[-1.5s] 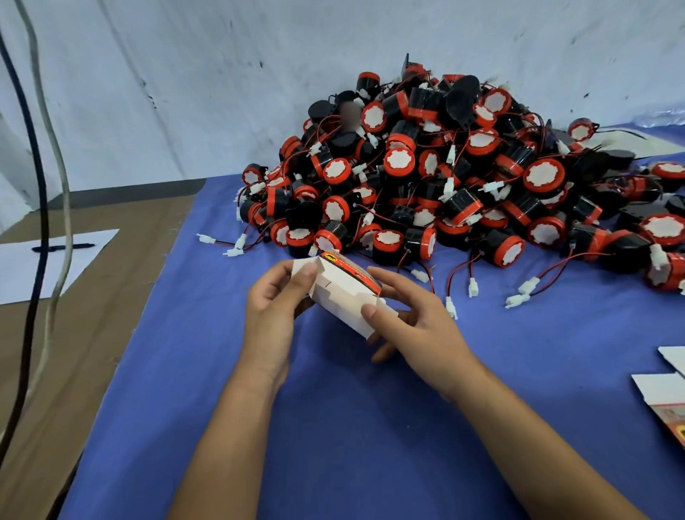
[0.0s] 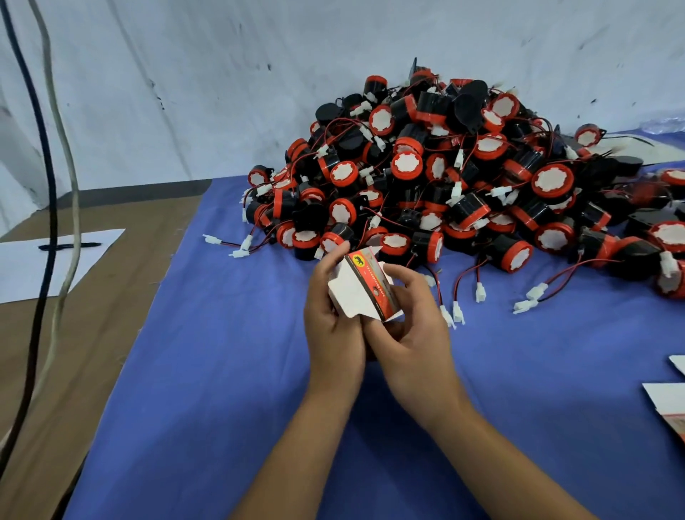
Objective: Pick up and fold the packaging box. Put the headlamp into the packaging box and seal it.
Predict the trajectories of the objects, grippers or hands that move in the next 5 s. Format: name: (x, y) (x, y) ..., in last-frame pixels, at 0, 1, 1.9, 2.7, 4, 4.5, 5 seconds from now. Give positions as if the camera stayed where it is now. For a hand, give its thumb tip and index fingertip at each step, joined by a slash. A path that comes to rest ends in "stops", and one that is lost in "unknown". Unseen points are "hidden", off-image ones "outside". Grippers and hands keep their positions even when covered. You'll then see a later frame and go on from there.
red and white packaging box: (364, 285) (381, 299) (395, 295) (397, 274) (372, 310) (370, 328) (368, 313)
black and red headlamp: (511, 253) (511, 253) (511, 253) (511, 253) (430, 246) (366, 292) (367, 299)
left hand: (356, 292)/(344, 243) (363, 287)/(370, 259) (388, 321)/(376, 256) (396, 326)/(378, 258) (351, 311)/(356, 290) (349, 296)/(367, 283) (350, 292)/(374, 280)
right hand: (364, 314)/(378, 269) (358, 317)/(362, 308) (388, 299)/(390, 259) (392, 315)/(400, 288) (444, 250)/(417, 202) (361, 321)/(346, 262) (383, 319)/(373, 295)

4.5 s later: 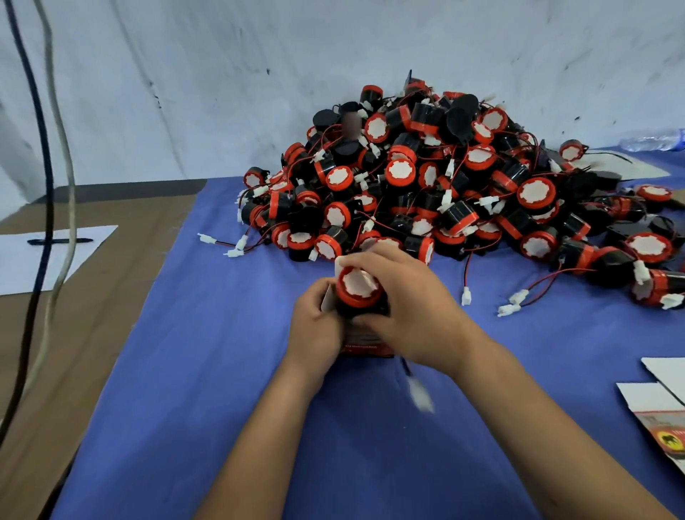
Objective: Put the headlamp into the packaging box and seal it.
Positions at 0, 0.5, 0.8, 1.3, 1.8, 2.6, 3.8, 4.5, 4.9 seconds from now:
red and white packaging box: (362, 327) (361, 313) (370, 303) (381, 306) (374, 292) (375, 294) (376, 288) (378, 290) (387, 295)
black and red headlamp: (360, 292) (361, 298) (374, 312) (378, 314) hidden hidden hidden hidden hidden
left hand: (343, 296)/(361, 284) (344, 292)/(367, 281) (362, 299)/(365, 282) (382, 309)/(365, 292) (378, 308)/(366, 292) (373, 311)/(375, 298) (380, 310)/(372, 293) (380, 308)/(383, 302) (378, 304)/(386, 276)
right hand: (354, 320)/(341, 262) (375, 319)/(366, 295) (390, 319)/(359, 305) (408, 355)/(380, 346) (385, 290)/(374, 293) (388, 307)/(372, 306) (379, 325)/(378, 301) (346, 267)/(367, 303) (361, 260)/(378, 309)

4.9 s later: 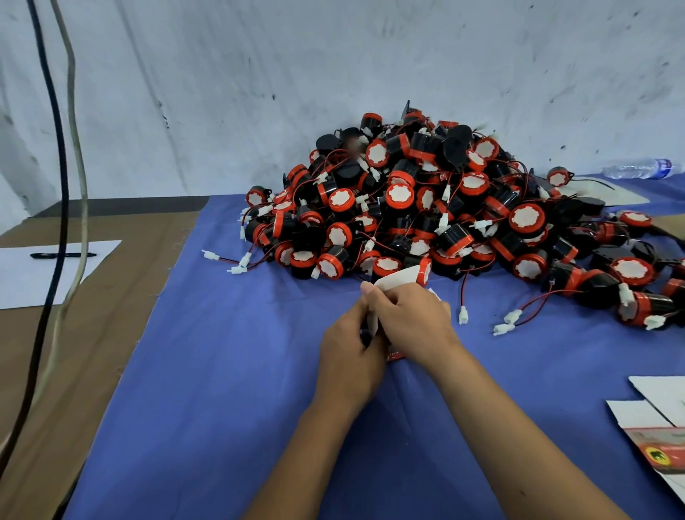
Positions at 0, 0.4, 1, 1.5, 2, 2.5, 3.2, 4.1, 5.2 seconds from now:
red and white packaging box: (390, 313) (395, 314) (392, 321) (394, 323) (392, 321) (393, 319) (405, 326) (391, 342) (380, 334)
left hand: (381, 322)/(388, 295) (378, 318)/(390, 291) (369, 325)/(392, 304) (369, 317)/(391, 312) (379, 332)/(393, 318) (380, 327)/(395, 317) (385, 314)/(394, 312) (355, 329)/(384, 330) (386, 356)/(377, 304)
right hand: (365, 280)/(381, 327) (376, 282)/(378, 311) (371, 314)/(372, 316) (390, 329)/(374, 327) (391, 328)/(374, 329) (388, 329)/(378, 344) (491, 274)/(468, 274) (397, 357)/(389, 333) (399, 337)/(375, 309)

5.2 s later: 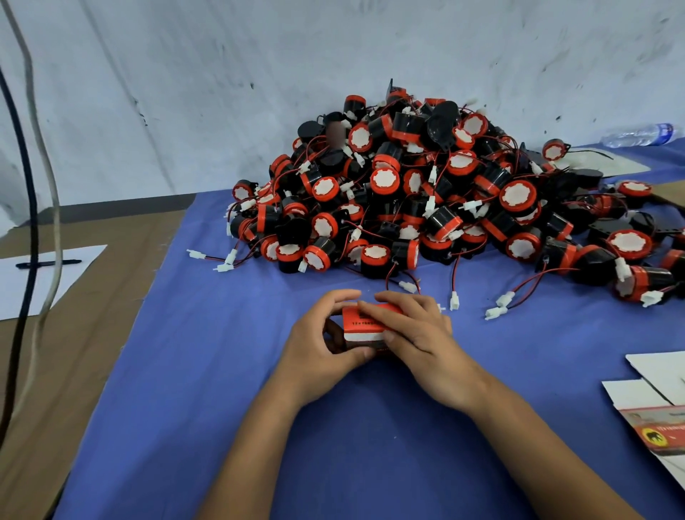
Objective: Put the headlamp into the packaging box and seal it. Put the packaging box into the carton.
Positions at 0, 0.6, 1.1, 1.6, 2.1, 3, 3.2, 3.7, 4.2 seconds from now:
red and white packaging box: (366, 326) (377, 327) (376, 323) (370, 320) (360, 318) outside hidden hidden hidden
red and white packaging box: (655, 423) (655, 423) (655, 423) (655, 423) (655, 423) (655, 423) (655, 423) outside (647, 324)
left hand: (372, 348)/(362, 295) (364, 328)/(370, 316) (357, 329)/(359, 315) (366, 335)/(365, 322) (359, 339)/(366, 324) outside outside outside/(634, 396) (636, 313)/(639, 327)
right hand: (385, 327)/(359, 301) (388, 323)/(379, 307) (390, 316)/(383, 304) (385, 334)/(374, 307) (380, 335)/(366, 295) unknown

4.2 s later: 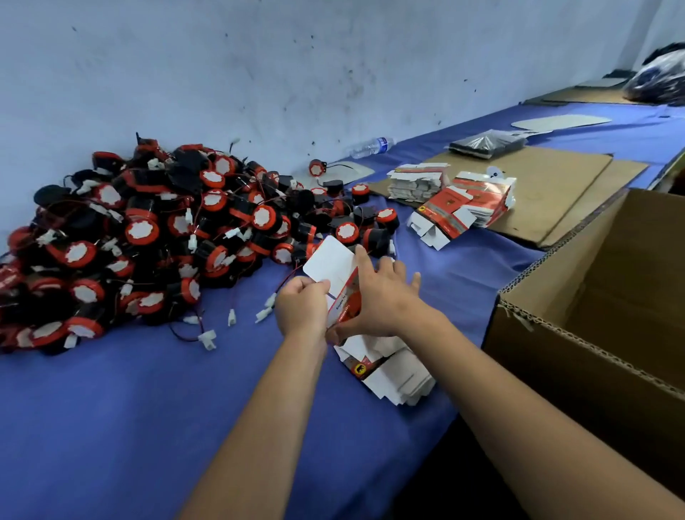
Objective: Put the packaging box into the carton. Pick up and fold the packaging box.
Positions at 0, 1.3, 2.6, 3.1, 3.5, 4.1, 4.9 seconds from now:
red and white packaging box: (340, 287) (134, 377) (112, 370) (123, 368) (105, 374) (99, 370) (123, 363)
left hand: (324, 284)/(318, 294) (156, 402)/(72, 323) (62, 365)/(68, 341) (100, 370)/(90, 338) (90, 373)/(78, 334) (56, 357)/(49, 335) (90, 389)/(73, 319)
right hand: (322, 336)/(358, 244) (110, 356)/(104, 368) (106, 401)/(93, 350) (117, 383)/(106, 342) (117, 365)/(110, 343) (107, 369)/(141, 370) (103, 360)/(110, 356)

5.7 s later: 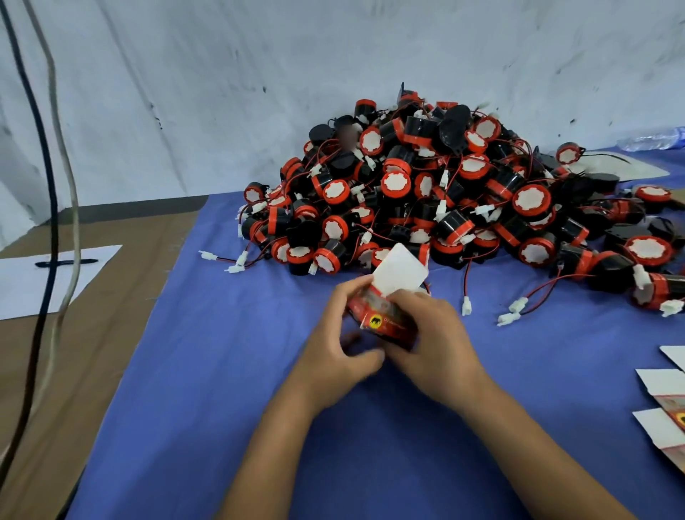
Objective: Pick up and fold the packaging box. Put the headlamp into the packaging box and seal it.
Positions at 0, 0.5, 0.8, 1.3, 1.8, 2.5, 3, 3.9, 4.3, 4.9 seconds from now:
red and white packaging box: (387, 300) (262, 290) (249, 289) (304, 291) (272, 287) (365, 301) (366, 352) (377, 323) (392, 325) (392, 324)
black and red headlamp: (330, 257) (330, 257) (321, 247) (345, 352) (378, 366) (522, 270) (373, 316) (382, 327) (395, 333) (389, 333)
left hand: (382, 349)/(378, 285) (239, 286)/(233, 302) (227, 287)/(223, 303) (284, 282)/(275, 290) (251, 288)/(243, 299) (357, 298)/(341, 287) (385, 340)/(379, 296) (375, 319)/(374, 320) (385, 319)/(377, 309) (387, 317)/(380, 312)
right hand: (377, 337)/(380, 319) (337, 279)/(308, 235) (326, 288)/(326, 274) (352, 378)/(373, 306) (344, 400)/(347, 321) (478, 251)/(547, 228) (368, 328)/(366, 286) (387, 324)/(383, 318) (427, 279)/(416, 284) (408, 295)/(412, 270)

